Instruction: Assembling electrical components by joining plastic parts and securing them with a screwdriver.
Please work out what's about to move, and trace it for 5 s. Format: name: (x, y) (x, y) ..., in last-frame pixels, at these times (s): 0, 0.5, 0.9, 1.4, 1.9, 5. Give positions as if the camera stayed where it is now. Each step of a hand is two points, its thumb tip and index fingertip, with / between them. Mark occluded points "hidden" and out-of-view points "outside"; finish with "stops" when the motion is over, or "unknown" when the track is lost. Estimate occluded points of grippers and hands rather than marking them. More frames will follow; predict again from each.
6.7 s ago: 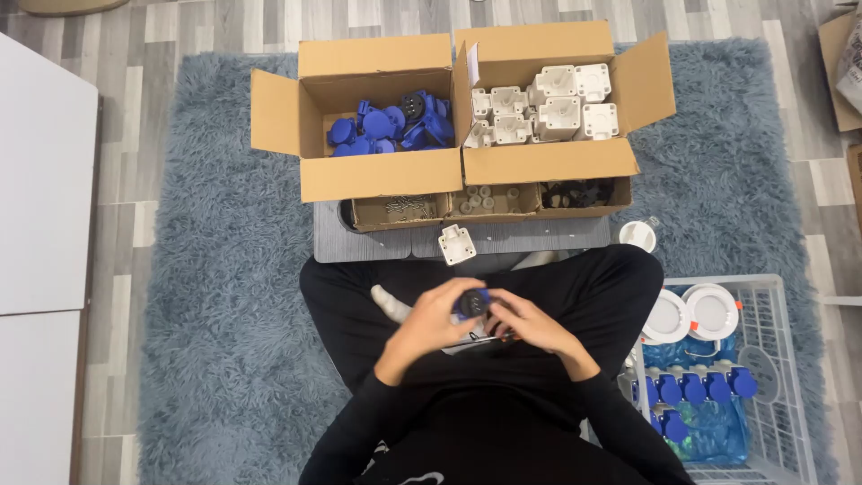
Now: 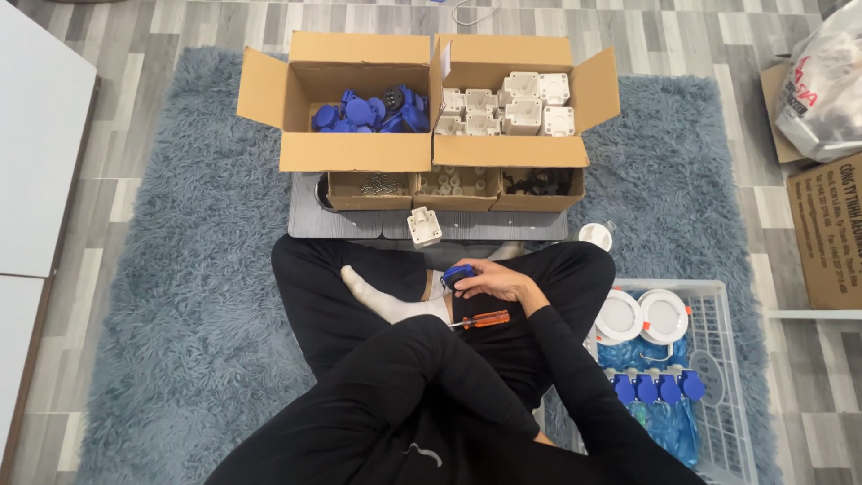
blue socket with black terminal back: (458, 276) (459, 280) (469, 278) (467, 281) (448, 295) (420, 293)
right hand: (457, 289)/(448, 275) (459, 290)/(449, 275) (467, 289)/(457, 274) (463, 281)/(456, 268) (435, 312)/(440, 273) unknown

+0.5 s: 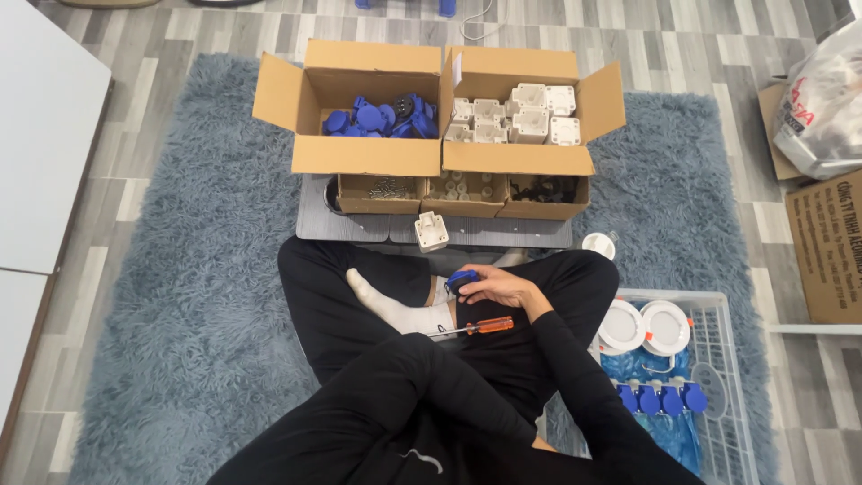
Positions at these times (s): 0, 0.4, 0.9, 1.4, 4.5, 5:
blue socket with black terminal back: (462, 282) (471, 279) (470, 283) (452, 296) (425, 294) (424, 300)
right hand: (462, 291)/(452, 277) (469, 291)/(460, 276) (466, 282)/(459, 270) (438, 312)/(445, 274) unknown

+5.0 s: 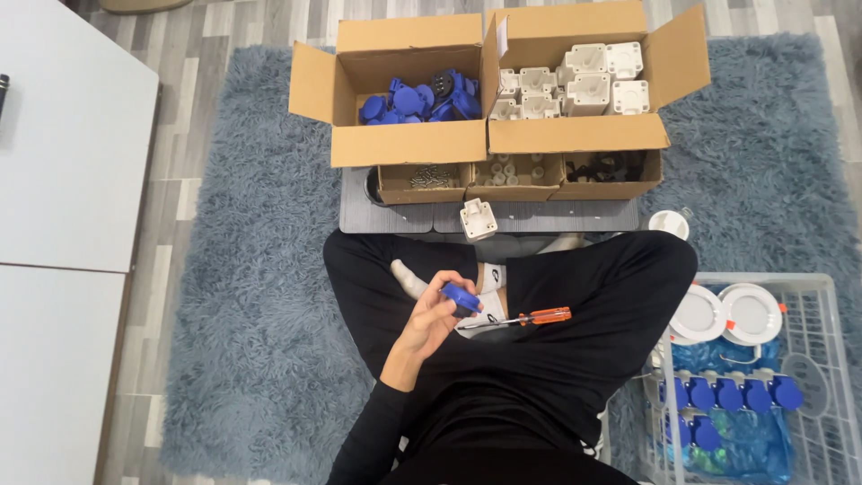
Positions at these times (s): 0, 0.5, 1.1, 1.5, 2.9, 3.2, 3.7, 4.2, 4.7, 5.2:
blue socket with black terminal back: (459, 299) (464, 280) (434, 178) hidden hidden hidden (372, 117) stops
white square plastic housing: (478, 220) (478, 220) (478, 220) (478, 220) (487, 237) stops
left hand: (453, 303)/(461, 280) (459, 276)/(463, 265) (435, 187)/(438, 169) (416, 162)/(408, 148) (503, 255)/(484, 221) (500, 249)/(486, 220) stops

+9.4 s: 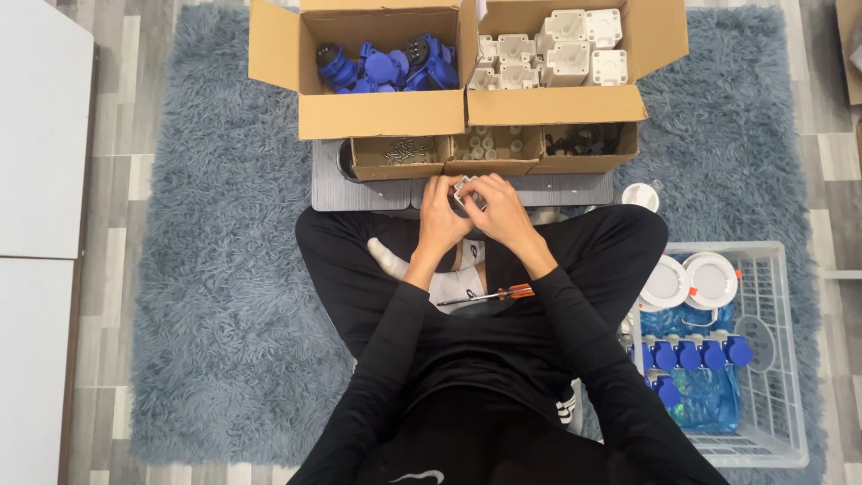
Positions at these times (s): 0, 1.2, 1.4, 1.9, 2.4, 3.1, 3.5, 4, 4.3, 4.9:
white square plastic housing: (466, 193) (468, 179) (464, 174) (466, 183) (465, 186) (472, 184) (475, 178) (471, 177) (466, 178) (463, 184)
left hand: (478, 203)/(463, 181) (485, 196)/(457, 167) (484, 191)/(454, 163) (475, 196)/(468, 165) (478, 191)/(469, 172) (485, 201)/(476, 164) (485, 197)/(470, 163) stops
right hand: (465, 198)/(461, 197) (493, 183)/(492, 175) (489, 177)/(486, 170) (470, 175)/(468, 170) (467, 177)/(462, 175) (502, 174)/(498, 168) (501, 170)/(501, 166) (478, 172)/(475, 166) (469, 167)/(465, 164) (466, 173)/(462, 169)

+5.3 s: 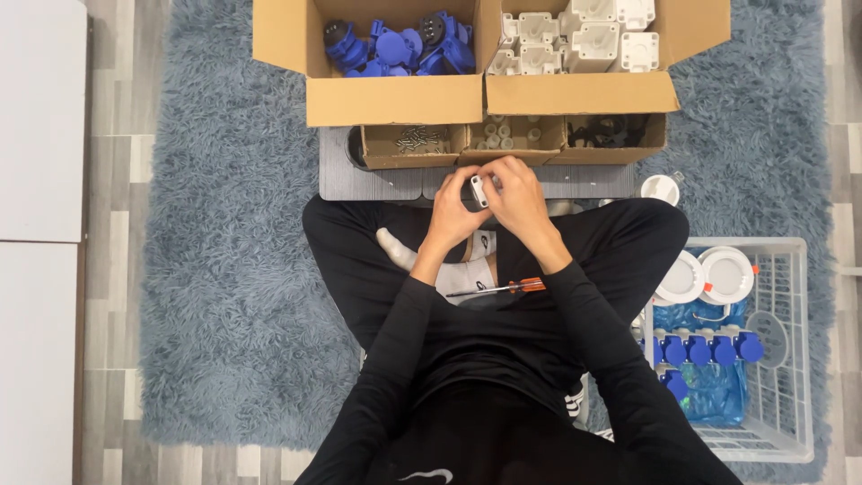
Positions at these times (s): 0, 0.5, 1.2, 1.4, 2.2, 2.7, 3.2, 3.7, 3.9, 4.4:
white square plastic housing: (481, 190) (479, 191) (479, 190) (480, 189) (481, 190) (481, 189) (490, 185) (490, 184) (490, 184) (467, 206)
left hand: (493, 211)/(482, 169) (498, 209)/(482, 170) (497, 209)/(481, 170) (497, 209)/(481, 170) (497, 209)/(481, 169) (497, 209)/(481, 169) (499, 207)/(483, 167) (497, 207)/(484, 167) (496, 206)/(483, 167) (476, 219)/(462, 177)
right hand: (485, 178)/(481, 177) (485, 180)/(481, 177) (487, 181)/(482, 181) (486, 183)/(482, 183) (486, 181)/(482, 180) (488, 179)/(483, 177) (511, 193)/(506, 191) (511, 193)/(505, 192) (511, 194)/(504, 195) (526, 191)/(522, 187)

